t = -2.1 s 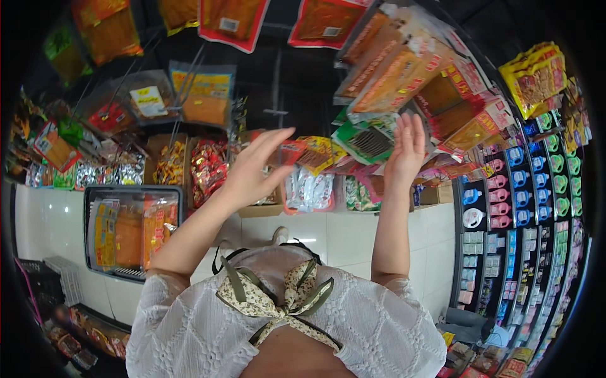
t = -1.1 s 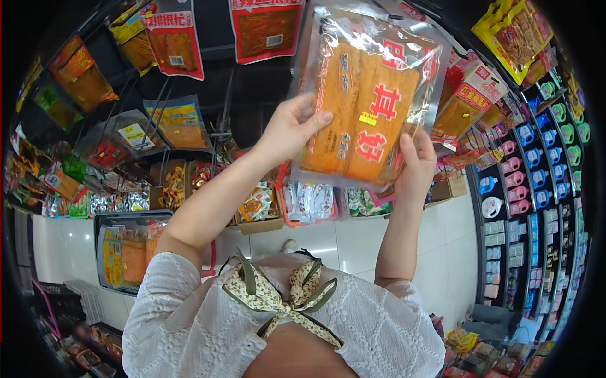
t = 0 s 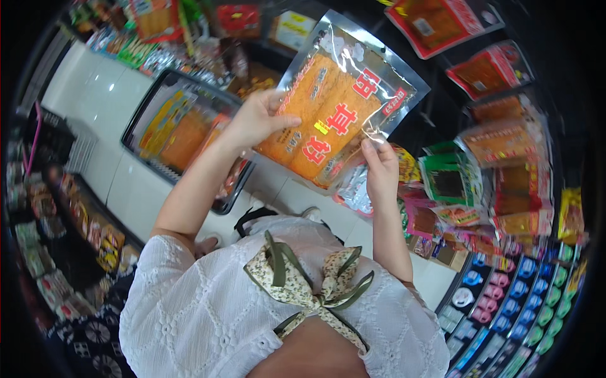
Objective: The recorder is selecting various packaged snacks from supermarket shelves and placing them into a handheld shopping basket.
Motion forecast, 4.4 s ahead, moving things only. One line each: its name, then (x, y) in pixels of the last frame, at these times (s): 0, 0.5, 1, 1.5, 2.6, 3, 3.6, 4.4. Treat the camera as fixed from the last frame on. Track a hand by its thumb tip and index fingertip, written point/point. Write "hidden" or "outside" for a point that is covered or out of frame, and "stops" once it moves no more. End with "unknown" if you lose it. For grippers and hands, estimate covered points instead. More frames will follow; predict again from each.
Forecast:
clear orange snack pack with red characters: (336, 109) (227, 145) (226, 153) (225, 148) (224, 147) (224, 147) (224, 147) hidden
clear orange snack pack with red characters: (502, 144) (502, 144) (502, 144) (502, 144) (511, 165) (510, 193) (452, 162) (220, 150)
left hand: (299, 120)/(302, 101) (205, 156)/(209, 143) (227, 189)/(230, 151) (247, 153)/(248, 125) (485, 158)/(488, 125) (495, 186)/(498, 161) (425, 174)/(425, 139) (204, 162)/(201, 133)
right hand: (364, 143)/(360, 136) (262, 168)/(259, 164) (267, 188)/(264, 177) (366, 158)/(363, 145) (502, 189)/(506, 180) (507, 222)/(514, 212) (456, 193)/(463, 181) (252, 178)/(248, 170)

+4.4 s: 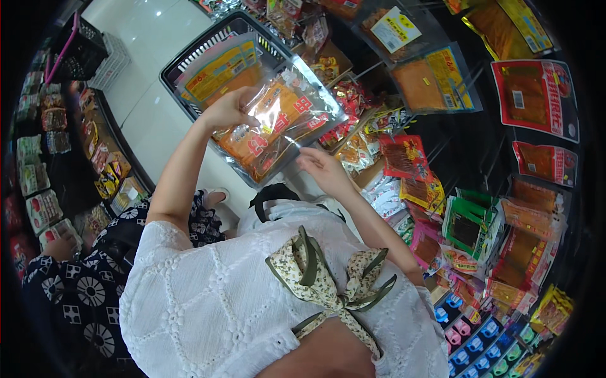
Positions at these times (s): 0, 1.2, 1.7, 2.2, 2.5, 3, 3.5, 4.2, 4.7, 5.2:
clear orange snack pack with red characters: (277, 121) (267, 110) (267, 110) (267, 110) (267, 110) (267, 110) (267, 110) hidden hidden hidden
clear orange snack pack with red characters: (532, 219) (532, 219) (534, 210) (517, 267) (518, 276) (489, 224) (374, 127) (270, 116) (273, 117) (270, 106)
left hand: (257, 128)/(262, 95) (440, 197)/(466, 180) (514, 213)/(519, 193) (506, 260)/(504, 253) (512, 261)/(510, 255) (465, 210)/(468, 204) (331, 126)/(335, 115) (269, 140)/(265, 108) (312, 131)/(320, 102) (510, 212)/(527, 190)
right hand: (304, 163)/(300, 152) (503, 252)/(509, 247) (523, 227)/(527, 224) (507, 285)/(514, 273) (502, 296)/(510, 284) (469, 255)/(481, 241) (378, 170)/(389, 153) (312, 160)/(310, 145) (435, 184)/(435, 166) (525, 243)/(528, 241)

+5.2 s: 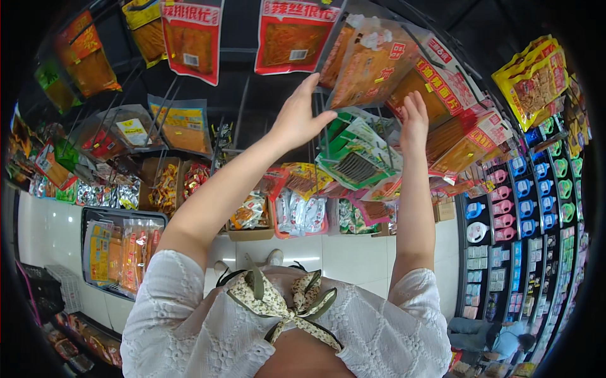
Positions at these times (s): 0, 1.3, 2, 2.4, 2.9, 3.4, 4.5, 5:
clear orange snack pack with red characters: (371, 68) (391, 155) (254, 176) (160, 213) (128, 258) (138, 260) (135, 255) (135, 255)
left hand: (330, 113)/(316, 75) (353, 155)/(363, 145) (232, 209)/(236, 179) (153, 239)/(151, 218) (120, 270)/(114, 251) (156, 280)/(138, 255) (319, 233)/(330, 199) (434, 165)/(430, 146)
right hand: (408, 99)/(415, 92) (427, 190)/(436, 172) (295, 207)/(300, 181) (190, 223)/(191, 216) (155, 270)/(153, 266) (177, 277)/(173, 271) (368, 215)/(366, 196) (463, 169)/(468, 164)

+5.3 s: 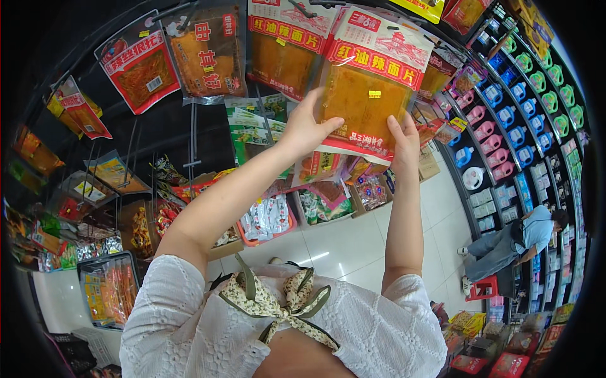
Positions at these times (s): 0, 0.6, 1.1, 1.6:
red and white spicy noodle sheet pack: (371, 87) (373, 113) (163, 199) (81, 230)
left hand: (339, 118)/(324, 96) (327, 162)/(323, 131) (163, 239)/(159, 210) (91, 265)/(96, 247)
right hand: (390, 118)/(394, 104) (401, 164)/(399, 142) (208, 207)/(204, 193) (97, 244)/(96, 229)

